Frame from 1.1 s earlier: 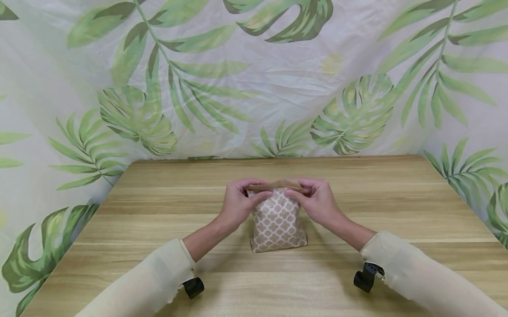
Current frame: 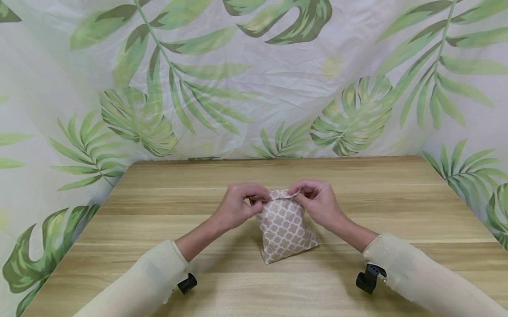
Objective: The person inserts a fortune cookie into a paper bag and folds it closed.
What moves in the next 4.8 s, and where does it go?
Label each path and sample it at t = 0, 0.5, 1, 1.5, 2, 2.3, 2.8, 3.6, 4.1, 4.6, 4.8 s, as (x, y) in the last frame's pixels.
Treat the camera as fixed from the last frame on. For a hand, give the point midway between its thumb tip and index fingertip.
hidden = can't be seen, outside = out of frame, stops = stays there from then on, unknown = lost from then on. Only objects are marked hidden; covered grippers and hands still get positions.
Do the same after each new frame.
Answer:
brown and white patterned paper bag: (285, 225) (284, 224) (279, 216) stops
left hand: (256, 200) (258, 198) (257, 193) (267, 191) (270, 193) (270, 194) (269, 195) (279, 192) (278, 192) (269, 193) (268, 192)

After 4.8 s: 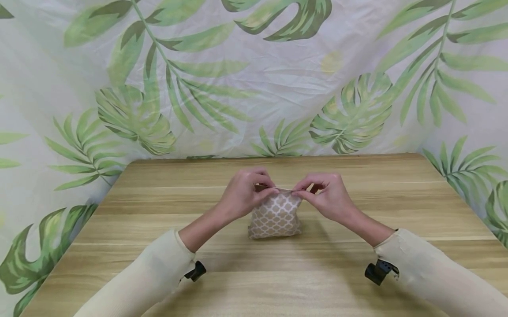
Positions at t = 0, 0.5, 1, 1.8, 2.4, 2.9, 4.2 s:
left hand: (267, 192) (260, 190) (254, 188) (251, 186) (252, 181) (251, 181) unknown

